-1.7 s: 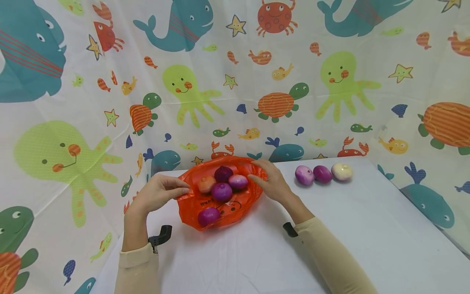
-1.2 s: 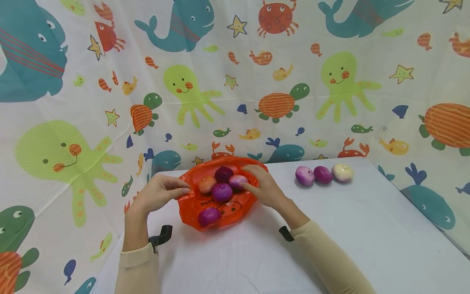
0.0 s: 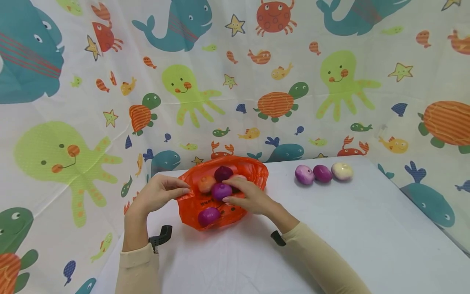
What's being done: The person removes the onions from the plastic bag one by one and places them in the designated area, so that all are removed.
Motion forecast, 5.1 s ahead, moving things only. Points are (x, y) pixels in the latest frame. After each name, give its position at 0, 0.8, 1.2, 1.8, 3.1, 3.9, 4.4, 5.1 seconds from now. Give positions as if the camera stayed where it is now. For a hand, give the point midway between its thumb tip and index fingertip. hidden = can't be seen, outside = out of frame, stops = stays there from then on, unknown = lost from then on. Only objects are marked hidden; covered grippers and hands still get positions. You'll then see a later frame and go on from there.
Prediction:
purple onion: (209, 216) (209, 216) (209, 216) (209, 216) (208, 217) (209, 216) (214, 201) (224, 187)
right hand: (218, 193) (204, 194) (201, 199) (200, 205) (200, 216) (201, 216) (207, 201) (218, 185)

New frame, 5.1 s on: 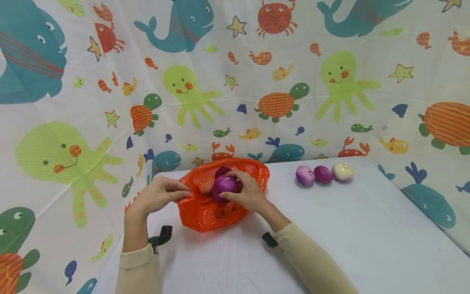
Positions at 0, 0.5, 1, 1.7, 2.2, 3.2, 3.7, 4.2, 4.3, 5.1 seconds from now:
purple onion: (225, 187) (234, 177) (244, 170) (254, 165) (263, 161) (275, 162) (278, 165) (279, 167) (279, 168) (280, 173)
right hand: (219, 186) (228, 177) (238, 170) (248, 164) (258, 160) (271, 161) (272, 164) (273, 167) (273, 167) (275, 172)

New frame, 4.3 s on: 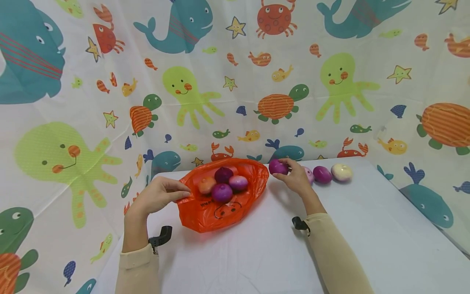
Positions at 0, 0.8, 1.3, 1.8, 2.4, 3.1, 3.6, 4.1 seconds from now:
purple onion: (278, 168) (279, 173) (280, 175) stops
right hand: (272, 167) (274, 173) (274, 175) stops

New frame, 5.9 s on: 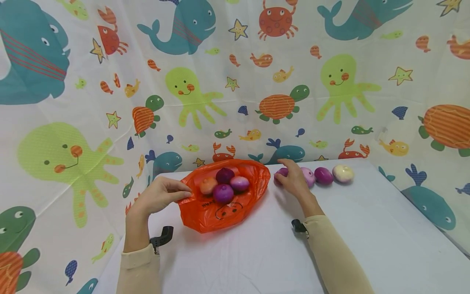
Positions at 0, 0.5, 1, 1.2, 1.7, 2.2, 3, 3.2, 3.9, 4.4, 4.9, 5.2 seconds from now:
right hand: (273, 168) (264, 165) (253, 167) (249, 169) (240, 175) (233, 180) (224, 183) (222, 184) (220, 189) (219, 192) (215, 194) (214, 195)

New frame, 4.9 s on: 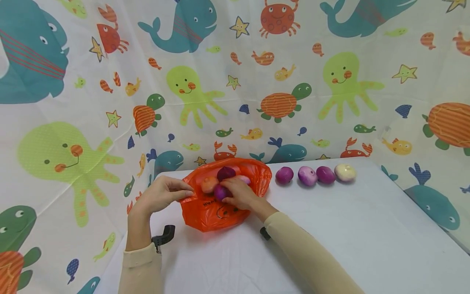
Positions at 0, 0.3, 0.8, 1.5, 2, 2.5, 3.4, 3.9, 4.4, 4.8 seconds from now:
purple onion: (223, 193) (223, 193) (224, 197) (227, 191) (238, 187) (248, 181) (261, 175) (273, 170) (287, 166) (296, 164)
right hand: (216, 193) (216, 195) (215, 199) (219, 192) (229, 188) (239, 182) (251, 174) (264, 170) (278, 166) (288, 163)

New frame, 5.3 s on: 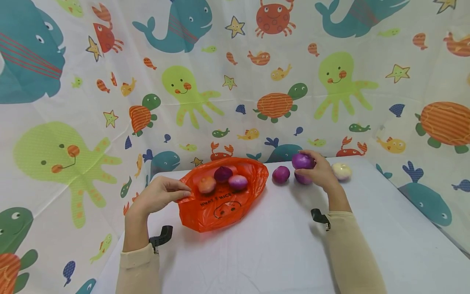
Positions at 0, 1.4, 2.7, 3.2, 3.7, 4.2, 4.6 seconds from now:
purple onion: (303, 163) (331, 168) (344, 177) (347, 180) stops
right hand: (295, 161) (325, 167) (340, 176) (344, 180) (346, 183) (345, 178) (342, 169)

